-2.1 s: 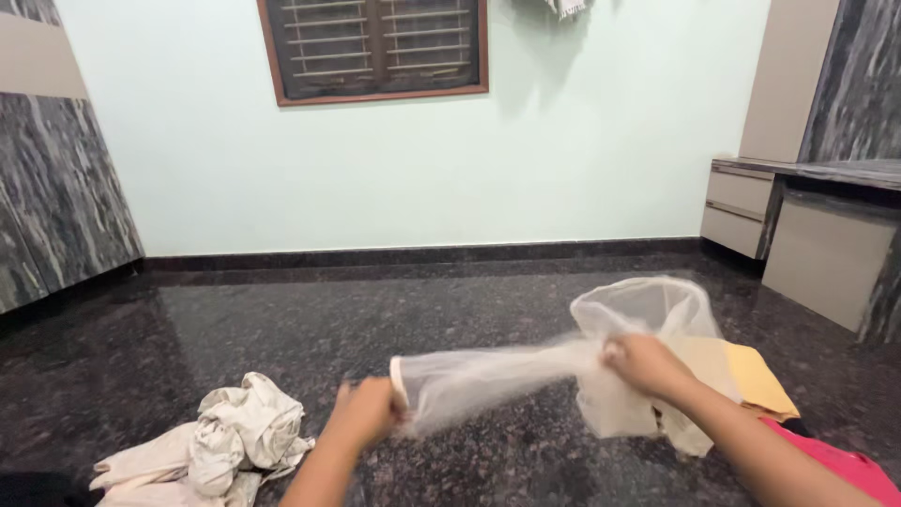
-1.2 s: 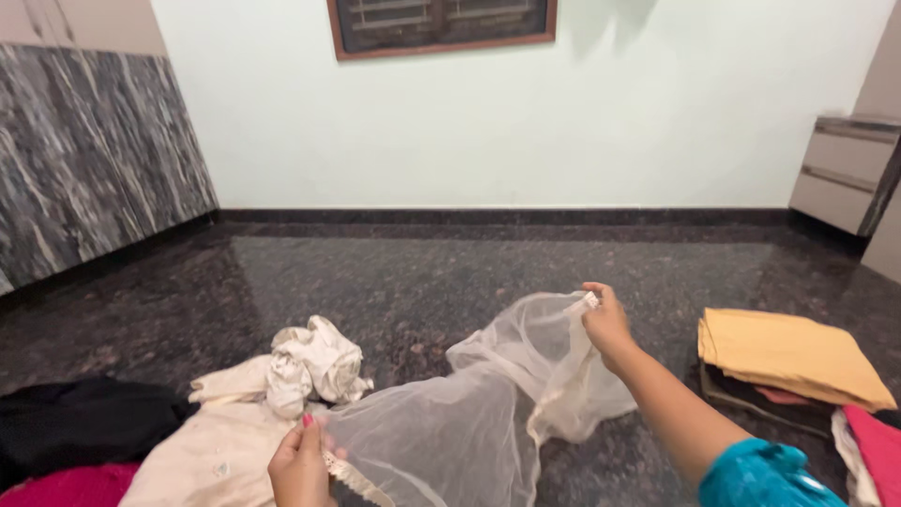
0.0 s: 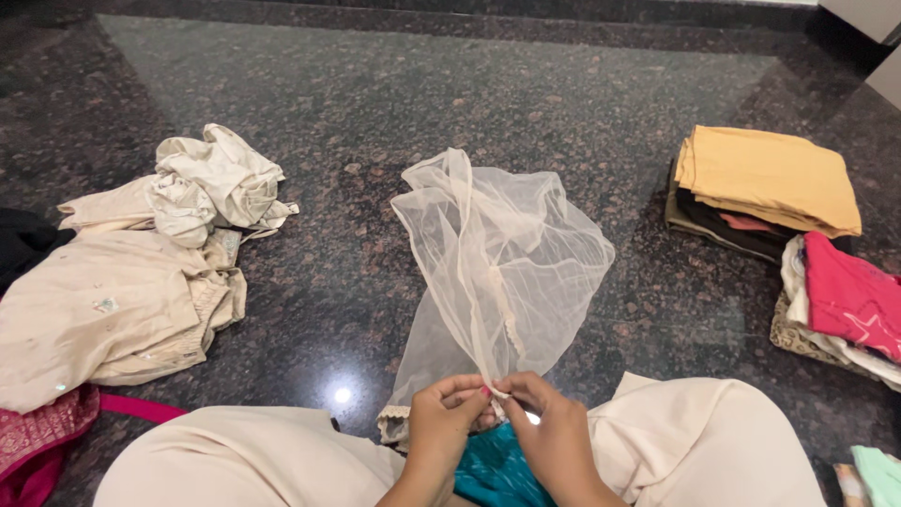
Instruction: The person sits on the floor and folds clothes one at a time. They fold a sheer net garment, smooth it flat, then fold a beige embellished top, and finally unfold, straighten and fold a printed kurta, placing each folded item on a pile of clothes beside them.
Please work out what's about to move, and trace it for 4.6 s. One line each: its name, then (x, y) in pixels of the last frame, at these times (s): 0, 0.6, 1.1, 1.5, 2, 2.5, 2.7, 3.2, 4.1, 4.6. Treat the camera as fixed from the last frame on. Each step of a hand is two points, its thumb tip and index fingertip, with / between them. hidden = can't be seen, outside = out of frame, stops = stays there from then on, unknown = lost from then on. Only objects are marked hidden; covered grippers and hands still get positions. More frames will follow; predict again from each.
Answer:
sheer cream net garment: (493, 275) (494, 285) (491, 288) (498, 294) (516, 292) (515, 293) (518, 291) (524, 318) (528, 321) (522, 312)
left hand: (487, 388)/(488, 377) (479, 399)/(471, 379) (463, 391)/(466, 376) (474, 410)/(487, 362) (477, 382)/(487, 362) (477, 389)/(484, 387) (477, 366)/(486, 357) (499, 394)/(492, 386) (498, 382)/(493, 379) (515, 403)/(516, 393)
right hand: (504, 401)/(503, 386) (504, 431)/(506, 401) (513, 425)/(509, 407) (530, 428)/(516, 408) (561, 419)/(545, 401) (554, 433)/(539, 421) (588, 396)/(574, 381) (652, 363)/(636, 357) (611, 353)/(615, 368) (518, 407)/(510, 380)

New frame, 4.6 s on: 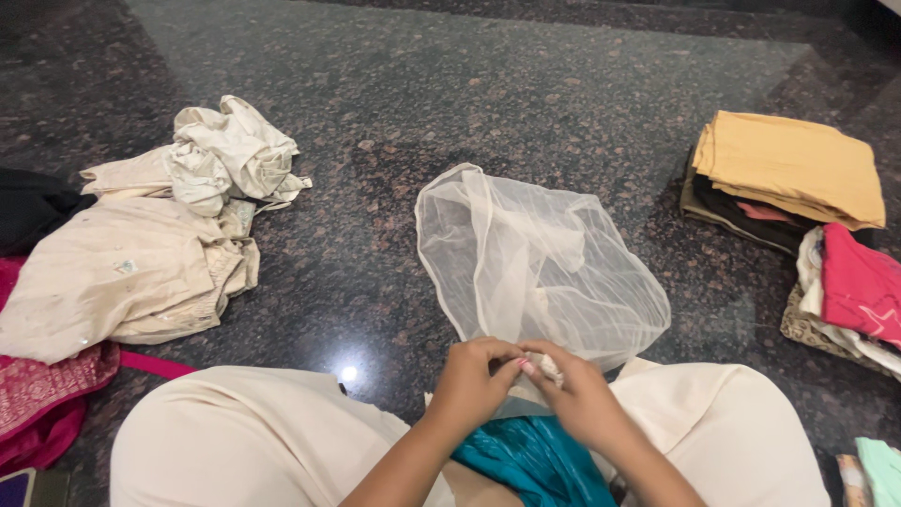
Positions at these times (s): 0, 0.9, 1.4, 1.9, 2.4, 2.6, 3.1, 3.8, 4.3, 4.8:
sheer cream net garment: (532, 279) (539, 299) (534, 311) (522, 299) (528, 294) (528, 295) (529, 310) (525, 313) (523, 308) (532, 314)
left hand: (521, 363)/(523, 355) (513, 373)/(518, 357) (510, 355)/(509, 346) (513, 350)/(510, 346) (525, 364)/(525, 345) (518, 359)/(518, 344) (508, 350)/(506, 337) (501, 337)/(498, 331) (520, 353)/(522, 345) (501, 346)/(502, 331)
right hand: (524, 367)/(517, 342) (612, 315)/(614, 315) (652, 312)/(642, 321) (534, 356)/(543, 344) (537, 355)/(539, 349) (547, 345)/(551, 343) (609, 316)/(613, 316) (614, 317)/(620, 326) (523, 369)/(522, 332) (575, 328)/(578, 323)

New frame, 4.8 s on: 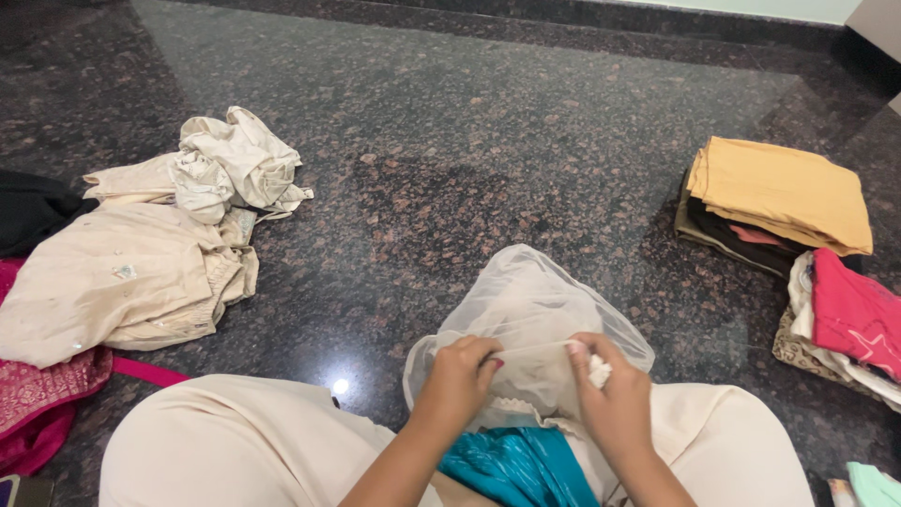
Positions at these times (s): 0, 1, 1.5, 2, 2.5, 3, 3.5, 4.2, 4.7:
sheer cream net garment: (529, 331) (673, 171) (658, 27) (558, 10) (515, 83) (552, 147) (489, 181) (464, 263) (500, 300)
left hand: (498, 362)/(500, 347) (535, 127)/(509, 99) outside (338, 77)/(340, 77) outside (308, 126)/(312, 124) (227, 114)/(262, 134) (402, 278)/(403, 280) (498, 372)/(496, 379)
right hand: (572, 346)/(575, 341) (652, 1)/(655, 3) outside (630, 51)/(620, 46) outside (589, 122)/(589, 123) (602, 23)/(599, 41) (521, 230)/(529, 200) (541, 362)/(524, 339)

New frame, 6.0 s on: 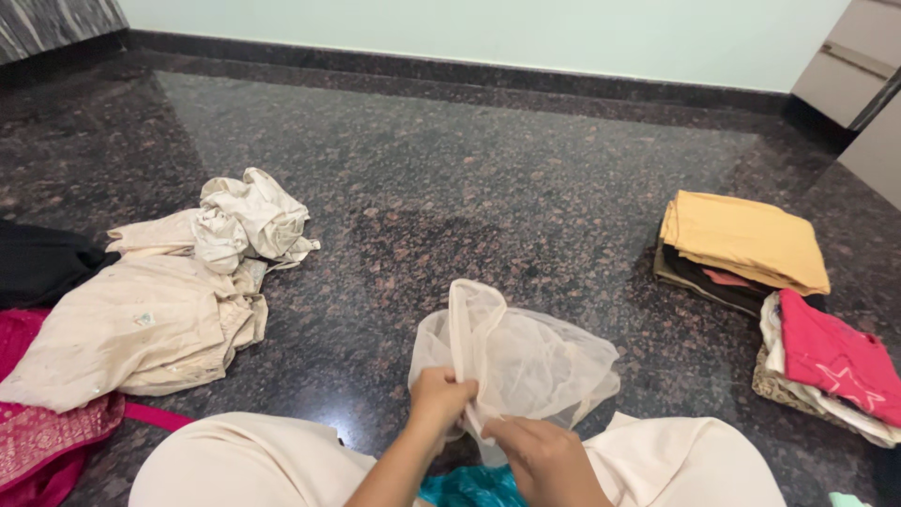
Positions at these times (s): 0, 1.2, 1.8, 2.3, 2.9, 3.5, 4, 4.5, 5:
sheer cream net garment: (510, 359) (499, 27) (501, 116) (513, 169) (562, 200) (517, 112) (498, 157) (476, 332) (472, 367)
left hand: (478, 379)/(480, 387) outside outside (372, 69)/(392, 67) (354, 149)/(370, 153) (340, 42)/(362, 12) (346, 113)/(374, 110) (369, 368)/(388, 371) (360, 431)/(370, 413)
right hand: (509, 448)/(491, 428) outside outside (671, 66)/(658, 75) (602, 162)/(599, 153) (675, 41)/(660, 46) (632, 140)/(620, 141) (570, 377)/(563, 380) (575, 390)/(569, 393)

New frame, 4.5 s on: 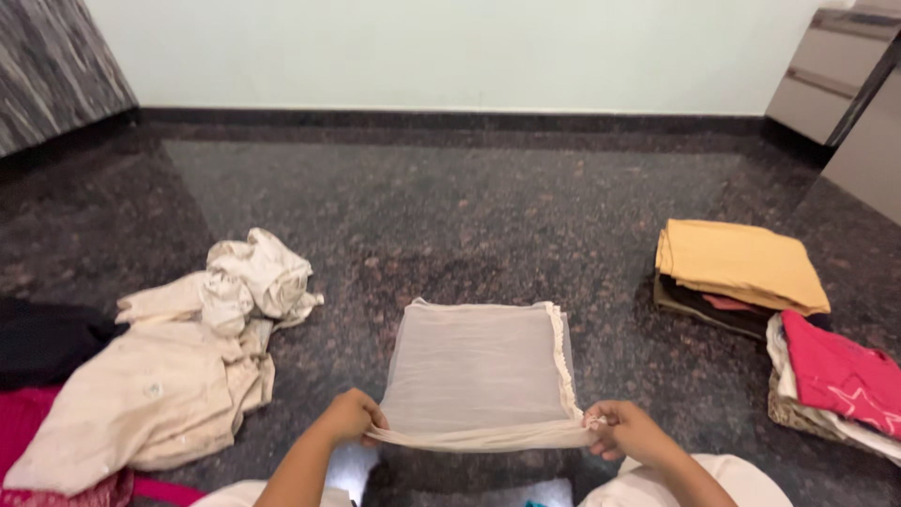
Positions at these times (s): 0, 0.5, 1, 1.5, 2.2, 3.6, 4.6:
sheer cream net garment: (481, 377) (480, 414) (473, 393) (483, 395) (482, 392) (472, 423) (512, 422)
left hand: (377, 422)/(396, 424) (370, 491)/(380, 470) (391, 349)/(375, 335) (491, 414)/(485, 379) (483, 411)/(454, 378) (482, 449)/(487, 453) (486, 443)/(493, 444)
right hand: (579, 417)/(572, 420) (585, 431)/(580, 434) (553, 343)/(557, 334) (498, 416)/(501, 380) (553, 408)/(576, 410) (517, 419)/(526, 435) (555, 417)/(585, 411)

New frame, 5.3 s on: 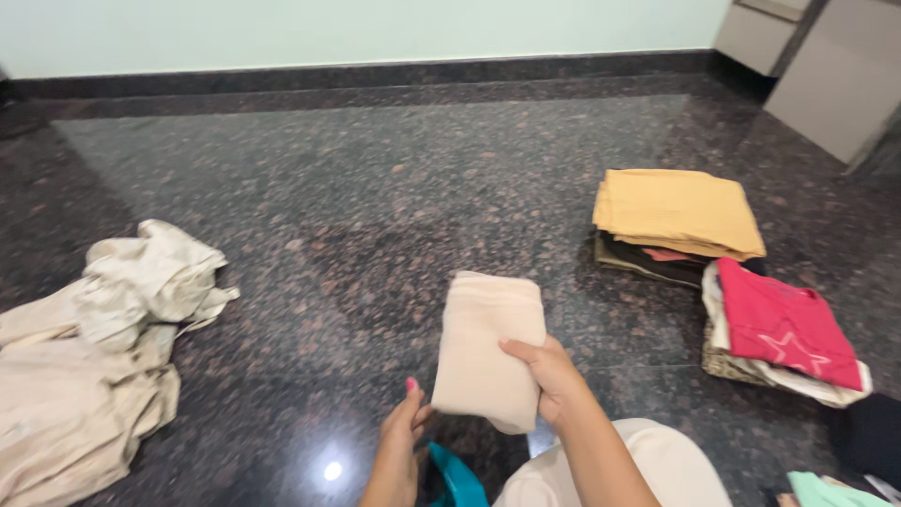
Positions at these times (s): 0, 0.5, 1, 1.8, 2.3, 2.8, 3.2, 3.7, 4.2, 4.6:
sheer cream net garment: (489, 349) (611, 330) (808, 237) (785, 305) hidden hidden hidden hidden hidden hidden
beige embellished garment: (73, 415) (73, 415) (73, 415) (73, 415) (73, 415) (29, 437) (63, 406) (273, 233) (395, 155) (419, 121)
left hand: (414, 380)/(429, 384) (581, 338)/(583, 330) (772, 256)/(747, 244) (529, 348)/(525, 338) (212, 388)/(198, 381) (111, 401)/(88, 389) (73, 318)/(76, 288) (217, 110)/(232, 89) (231, 131)/(248, 99) (243, 48)/(290, 44)
right hand: (503, 343)/(498, 331) (618, 352)/(607, 329) (796, 292)/(809, 267) (521, 350)/(519, 338) (297, 393)/(296, 378) (309, 377)/(308, 366) (332, 362)/(332, 349) (253, 166)/(289, 75) outside outside

